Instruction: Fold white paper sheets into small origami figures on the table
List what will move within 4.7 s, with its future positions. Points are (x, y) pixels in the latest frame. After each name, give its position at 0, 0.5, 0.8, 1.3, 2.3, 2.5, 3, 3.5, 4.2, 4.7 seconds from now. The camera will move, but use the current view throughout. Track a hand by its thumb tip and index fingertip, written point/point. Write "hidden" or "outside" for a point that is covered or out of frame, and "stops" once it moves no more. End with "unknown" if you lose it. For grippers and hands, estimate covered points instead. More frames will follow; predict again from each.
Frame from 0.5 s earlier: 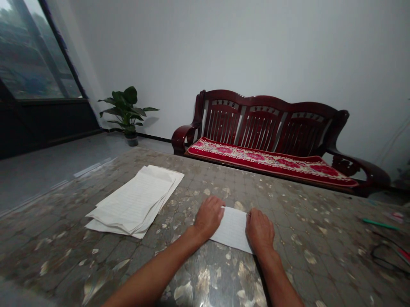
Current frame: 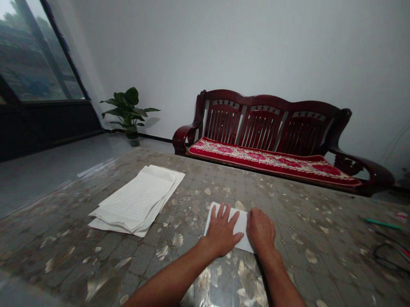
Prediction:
folded white paper sheet: (231, 227) (233, 227) (233, 228) (233, 227) (231, 226) (230, 226) (236, 219) (235, 216) (239, 211) (241, 209)
left hand: (244, 235)/(238, 213) (240, 240)/(232, 214) (239, 242)/(236, 217) (231, 236)/(231, 219) (211, 229)/(214, 212) (207, 225)/(210, 209) (237, 234)/(234, 214) (220, 214)/(219, 199) (218, 209)/(212, 193) unknown
right hand: (251, 215)/(252, 218) (254, 214)/(255, 217) (257, 215)/(256, 218) (235, 218)/(232, 206) (246, 226)/(251, 212) (247, 226)/(252, 212) (247, 221)/(256, 210) (256, 215)/(256, 205) (253, 216)/(253, 217) (257, 215)/(256, 211)

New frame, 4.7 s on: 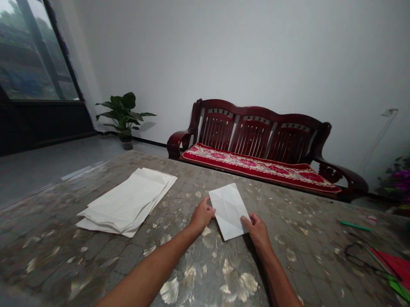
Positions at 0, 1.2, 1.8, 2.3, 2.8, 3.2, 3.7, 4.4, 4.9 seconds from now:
folded white paper sheet: (229, 211) (221, 207) (221, 207) (223, 208) (218, 208) (218, 208) (216, 212) (217, 210) (220, 208)
right hand: (243, 217)/(243, 214) (229, 217)/(232, 224) (230, 217)/(232, 219) (236, 215)/(239, 211) (227, 219)/(222, 210) (229, 218)/(229, 207) (235, 221)/(226, 214) (236, 225)/(225, 217) (232, 227)/(225, 220)

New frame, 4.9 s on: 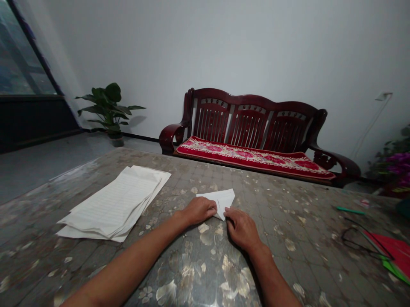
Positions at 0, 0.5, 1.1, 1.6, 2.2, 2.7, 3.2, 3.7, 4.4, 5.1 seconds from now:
left hand: (214, 212)/(215, 213) (216, 207)/(218, 207) (217, 209)/(218, 205) (214, 203)/(215, 201) (215, 200)/(214, 200) (216, 200)/(214, 201) (215, 199)/(214, 201) (215, 199)/(214, 200) (212, 195)/(214, 194) (207, 209)/(206, 195)
right hand: (231, 222)/(223, 214) (225, 221)/(223, 220) (225, 217)/(224, 218) (225, 218)/(224, 218) (224, 218)/(223, 220) (224, 217)/(224, 221) (225, 217)/(221, 212) (224, 218)/(219, 213) (226, 219)/(217, 212) (227, 221)/(217, 212)

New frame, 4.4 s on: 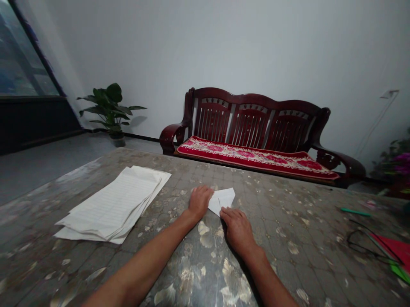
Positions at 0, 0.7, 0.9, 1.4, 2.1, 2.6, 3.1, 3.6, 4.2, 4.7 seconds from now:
folded white paper sheet: (220, 201) (218, 201) (218, 201) (216, 202) (213, 207) (219, 208) (221, 210) stops
left hand: (213, 196)/(215, 195) (207, 210)/(206, 195) (210, 203)/(209, 193) (220, 227)/(226, 214) (209, 237)/(218, 219) (213, 233)/(221, 220) (216, 236)/(225, 223) (216, 236)/(225, 222) (215, 221)/(219, 218) (213, 205)/(218, 202)
right hand: (227, 221)/(217, 213) (228, 222)/(218, 214) (227, 222)/(218, 212) (237, 221)/(225, 216) (229, 217)/(227, 206) (241, 205)/(235, 199) (241, 205)/(235, 203) (239, 209)/(236, 208) (233, 210)/(232, 209) (233, 210)/(230, 211)

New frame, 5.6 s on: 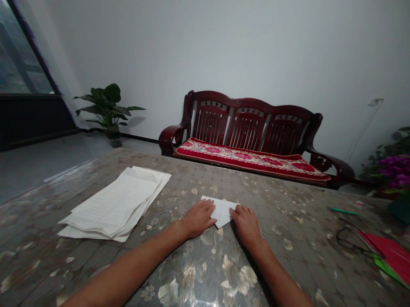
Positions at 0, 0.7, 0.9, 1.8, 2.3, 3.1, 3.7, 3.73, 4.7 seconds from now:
left hand: (216, 222)/(217, 209) (220, 229)/(225, 214) (220, 229)/(225, 212) (212, 206)/(213, 203) (212, 213)/(212, 204) (210, 215)/(212, 214) (208, 213)/(207, 216) (208, 213)/(206, 216) (201, 207)/(201, 209)
right hand: (235, 216)/(230, 212) (219, 220)/(218, 204) (216, 219)/(219, 204) (234, 214)/(235, 208) (236, 214)/(239, 202) (227, 218)/(223, 215) (237, 215)/(235, 216) stops

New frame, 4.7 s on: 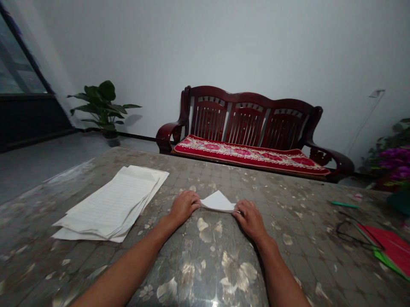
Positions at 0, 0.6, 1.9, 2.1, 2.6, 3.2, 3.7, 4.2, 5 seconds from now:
left hand: (200, 205)/(200, 206) (199, 202)/(197, 205) (204, 197)/(202, 200) (204, 198)/(202, 201) (204, 199)/(201, 201) (204, 201)/(200, 202) (205, 199)/(200, 201) (205, 199)/(200, 200) (204, 194)/(200, 197)

